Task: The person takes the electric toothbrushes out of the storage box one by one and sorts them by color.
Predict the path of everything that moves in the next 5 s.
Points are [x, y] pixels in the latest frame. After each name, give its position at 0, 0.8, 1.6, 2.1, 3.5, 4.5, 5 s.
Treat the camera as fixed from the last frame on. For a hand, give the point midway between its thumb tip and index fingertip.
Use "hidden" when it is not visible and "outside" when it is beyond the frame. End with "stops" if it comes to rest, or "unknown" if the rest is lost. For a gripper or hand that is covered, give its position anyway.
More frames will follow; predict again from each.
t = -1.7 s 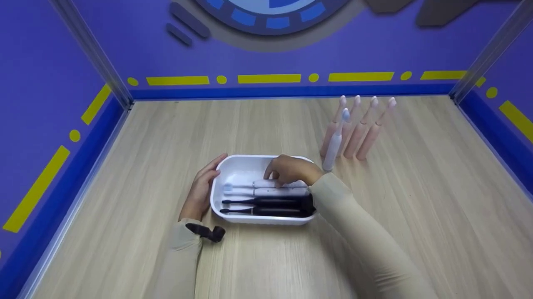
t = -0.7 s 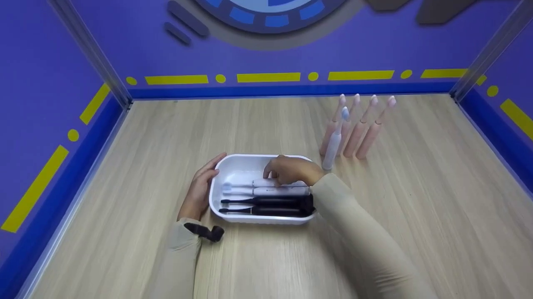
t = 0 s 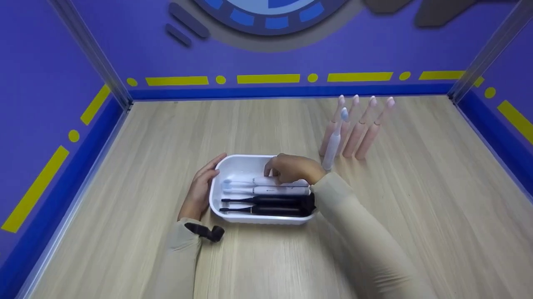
white electric toothbrush with blue bristles: [266, 181] [264, 176] [269, 168] [275, 162] [321, 140] [349, 135] [353, 137]
right hand: [276, 183] [277, 178] [281, 173] [287, 168] [327, 148] [353, 145] [357, 145]

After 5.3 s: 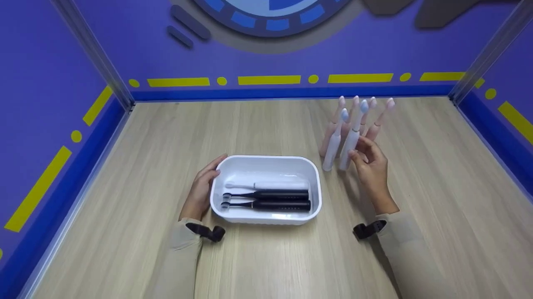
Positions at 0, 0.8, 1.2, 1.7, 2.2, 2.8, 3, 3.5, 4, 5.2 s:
right hand: [356, 148] [352, 150] [352, 150] [352, 152] [351, 151] [352, 150] [354, 148] [362, 142] [377, 136] [295, 154]

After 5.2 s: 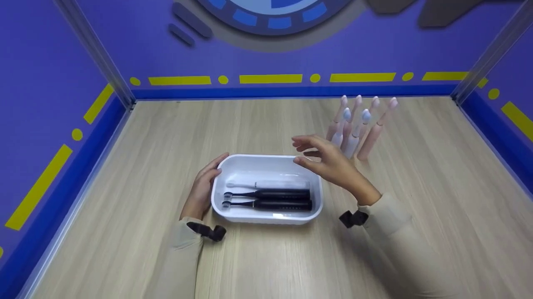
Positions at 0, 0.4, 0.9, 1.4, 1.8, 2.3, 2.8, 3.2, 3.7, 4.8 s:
right hand: [297, 154] [287, 163] [279, 175] [274, 180] [276, 183] [278, 185] [277, 190] [277, 191] [277, 191] [276, 187]

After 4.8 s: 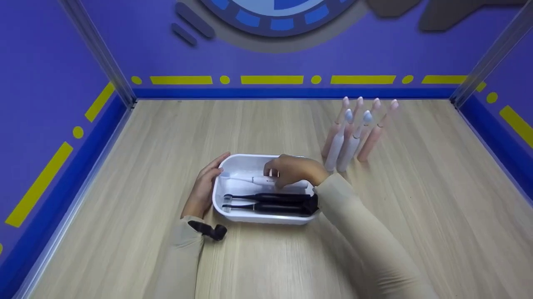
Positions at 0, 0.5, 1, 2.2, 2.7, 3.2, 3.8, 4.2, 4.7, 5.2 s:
white electric toothbrush with blue bristles: [266, 181] [269, 175] [271, 165] [301, 151] [319, 146] [337, 144] [356, 143] [364, 145] stops
right hand: [276, 187] [279, 183] [279, 172] [305, 160] [321, 155] [338, 152] [357, 151] [363, 153] stops

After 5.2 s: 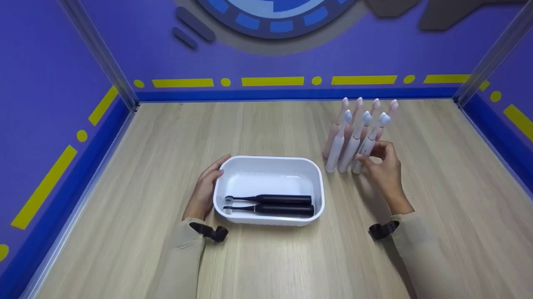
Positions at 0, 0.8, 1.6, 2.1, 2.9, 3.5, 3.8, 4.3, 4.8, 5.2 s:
right hand: [367, 153] [366, 154] [365, 154] [365, 153] [373, 148] [379, 146] [373, 149] [350, 154] [330, 157] [315, 162]

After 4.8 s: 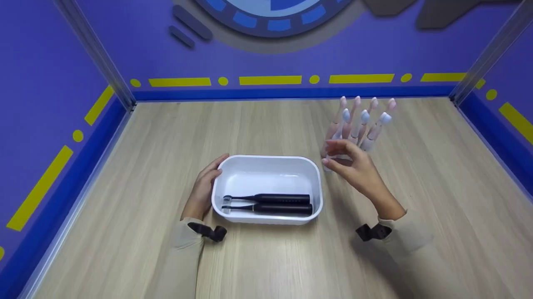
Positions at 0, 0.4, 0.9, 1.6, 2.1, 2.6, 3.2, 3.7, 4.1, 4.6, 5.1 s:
right hand: [329, 156] [313, 160] [296, 172] [283, 185] [279, 192] [275, 197] [274, 198] [274, 201] stops

